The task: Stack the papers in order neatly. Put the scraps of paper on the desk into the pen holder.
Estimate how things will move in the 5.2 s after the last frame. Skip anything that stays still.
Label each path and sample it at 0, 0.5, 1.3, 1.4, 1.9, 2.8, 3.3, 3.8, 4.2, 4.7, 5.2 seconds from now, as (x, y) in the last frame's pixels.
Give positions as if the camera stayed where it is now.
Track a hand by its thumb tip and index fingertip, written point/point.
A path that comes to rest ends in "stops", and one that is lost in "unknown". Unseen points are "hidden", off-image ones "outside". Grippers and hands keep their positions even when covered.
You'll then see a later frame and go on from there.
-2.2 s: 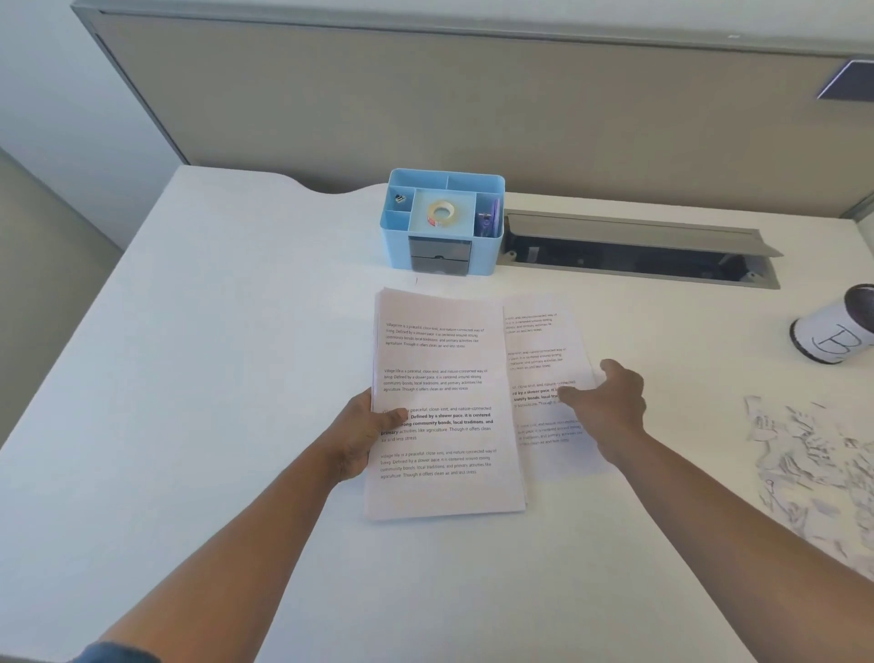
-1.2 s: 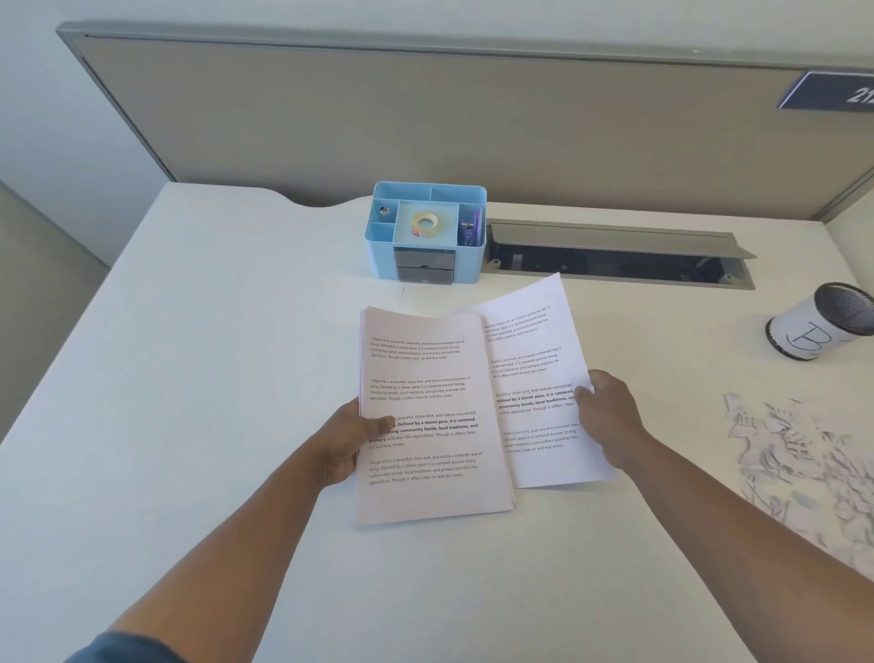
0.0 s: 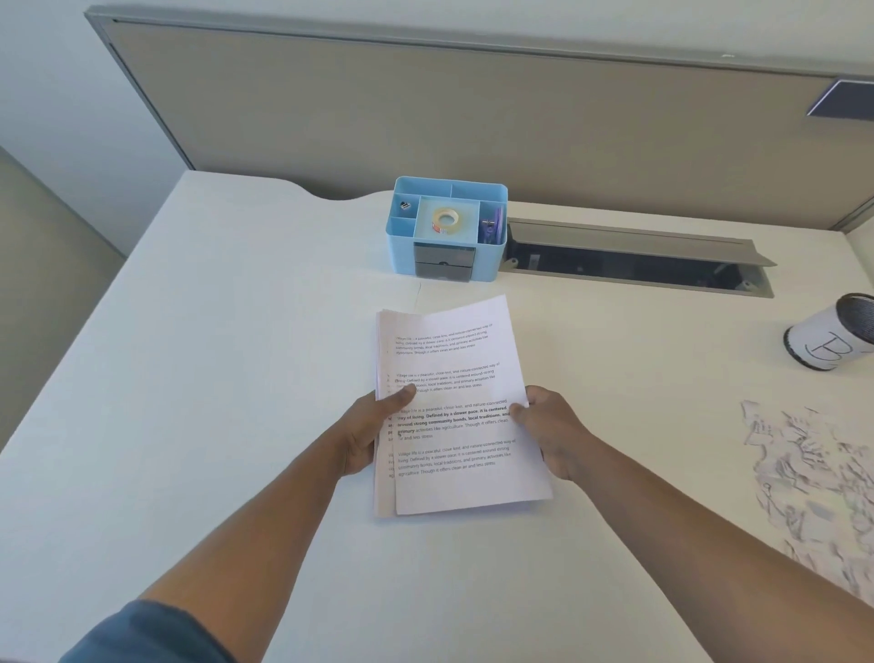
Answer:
stack of printed papers: (440, 413) (448, 412) (525, 375) (533, 384) (531, 401) (517, 378) (453, 380) (439, 374) stops
left hand: (415, 393)/(422, 394) (416, 411)/(417, 399) (469, 387)/(474, 367) (474, 390)/(481, 370) (474, 422)/(489, 404) (462, 399)/(470, 372) (408, 386)/(405, 367) (399, 374)/(388, 347) (396, 372)/(391, 355) (499, 384)/(489, 349) (730, 444)/(719, 410)
right hand: (514, 410)/(501, 405) (494, 415)/(500, 397) (578, 417)/(575, 388) (582, 429)/(579, 401) (578, 445)/(570, 420) (555, 432)/(550, 401) (491, 402)/(496, 376) (480, 391)/(495, 368) (485, 393)/(500, 367) (576, 409)/(585, 380) (847, 485)/(839, 452)

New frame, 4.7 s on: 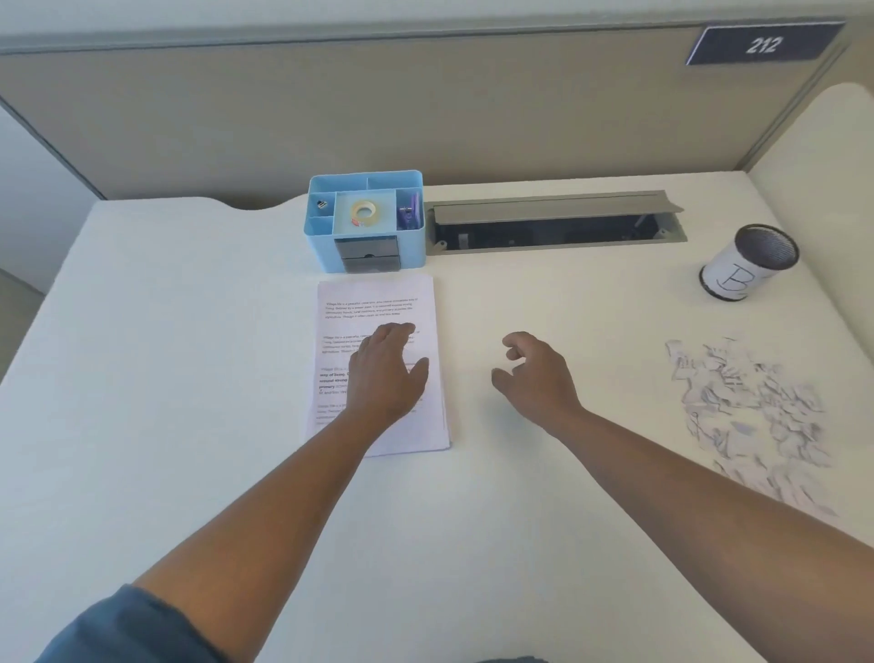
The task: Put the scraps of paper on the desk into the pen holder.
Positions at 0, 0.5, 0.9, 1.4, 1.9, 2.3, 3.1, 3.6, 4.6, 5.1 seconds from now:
left hand: (428, 363)/(416, 331) (648, 381)/(636, 351) (666, 377)/(646, 346) (650, 351)/(640, 328) stops
right hand: (504, 373)/(510, 345) (749, 398)/(741, 370) (779, 397)/(774, 377) (768, 368)/(757, 353) (761, 351)/(729, 320) (756, 350)/(719, 340) (717, 356)/(717, 333) (746, 343)/(737, 342) (789, 247)/(773, 241) (729, 370)/(713, 342)

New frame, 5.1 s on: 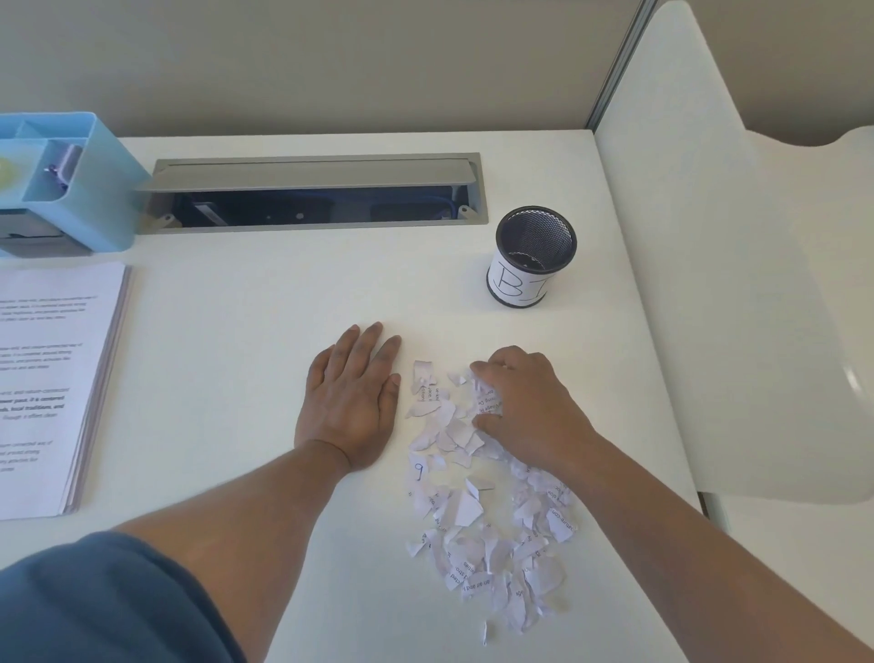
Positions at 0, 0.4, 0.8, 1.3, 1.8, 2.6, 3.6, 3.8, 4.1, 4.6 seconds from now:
pinch of paper scraps: (483, 394) (485, 397) (537, 287) (538, 228) hidden hidden hidden hidden hidden hidden
right hand: (478, 408)/(475, 366) (497, 395)/(473, 387) (528, 291)/(522, 283) (546, 231)/(531, 221) (457, 340)/(449, 318) (445, 384)/(427, 389) (534, 244)/(521, 227) (487, 321)/(474, 298) (482, 445)/(474, 392) (512, 419)/(491, 422)

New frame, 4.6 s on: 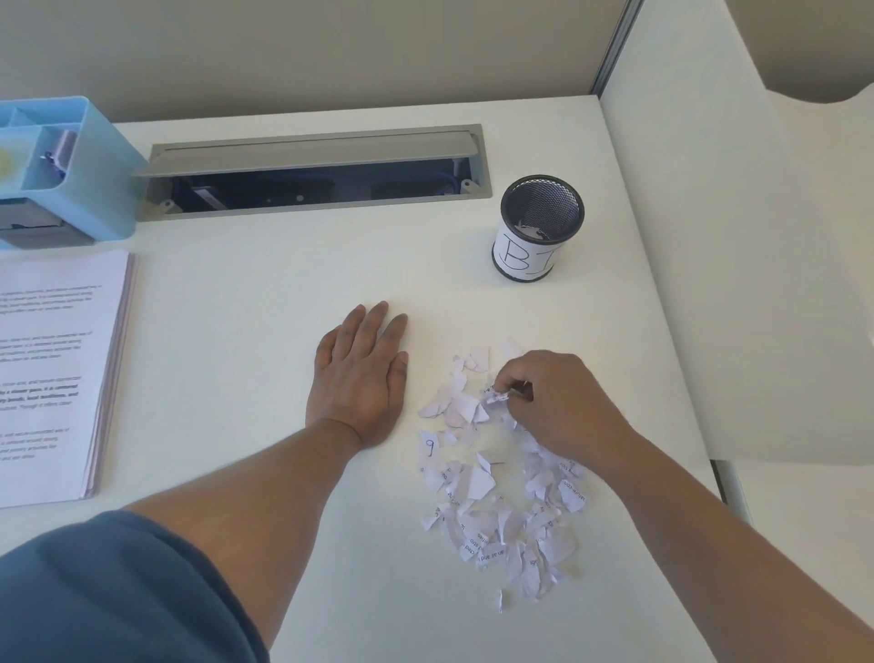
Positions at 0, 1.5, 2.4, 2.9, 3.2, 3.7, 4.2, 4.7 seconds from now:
black mesh pen holder with white label: (537, 228) (533, 243) (517, 231) stops
pinch of paper scraps: hidden hidden hidden hidden hidden hidden (486, 402) (509, 412)
left hand: (394, 353)/(395, 315) (394, 353)/(395, 317) (395, 352)/(396, 317) (394, 353)/(395, 318) (394, 354)/(395, 317) (394, 354)/(394, 316) (417, 340)/(408, 326) (512, 424)/(525, 405)
right hand: (522, 393)/(501, 397) (574, 284)/(562, 263) (520, 252)/(518, 231) (619, 361)/(597, 341) (590, 404)/(580, 372) (600, 386)/(590, 355) (596, 390)/(589, 352) (594, 388)/(590, 347)

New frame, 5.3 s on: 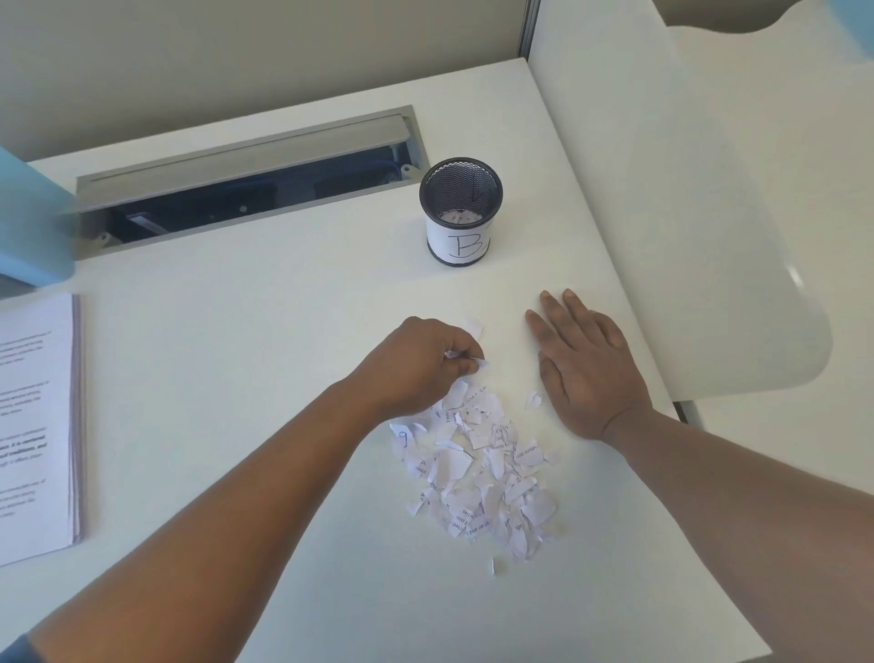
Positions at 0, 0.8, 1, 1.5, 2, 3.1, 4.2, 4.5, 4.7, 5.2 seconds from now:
pinch of paper scraps: (467, 360) (467, 181) hidden hidden hidden hidden hidden hidden hidden hidden
left hand: (471, 359)/(480, 363) (468, 171)/(467, 180) (455, 185)/(454, 189) (445, 335)/(453, 310) (412, 350)/(481, 329) (459, 315)/(462, 318) (440, 213)/(447, 213) (428, 334)/(419, 307) (444, 394)/(418, 347) (430, 376)/(426, 373)

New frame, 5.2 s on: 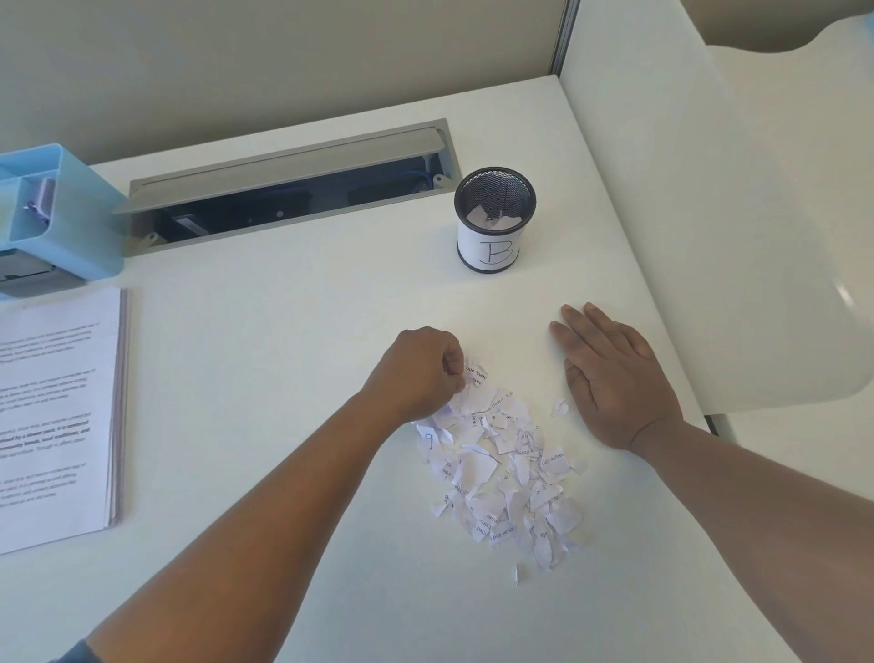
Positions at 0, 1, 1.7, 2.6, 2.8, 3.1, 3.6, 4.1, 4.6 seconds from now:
pinch of paper scraps: hidden hidden hidden hidden (500, 387) (505, 396) (478, 344) (500, 190) hidden
left hand: (457, 379)/(454, 375) (484, 195)/(490, 183) (476, 390)/(468, 344) (529, 389)/(531, 382) (503, 399)/(501, 365) (501, 405)/(507, 391) (491, 343)/(488, 339) (509, 178)/(505, 172) (484, 193)/(498, 177)
right hand: (579, 362)/(563, 325) (579, 361)/(562, 327) (569, 355)/(558, 336) (571, 356)/(544, 325) stops

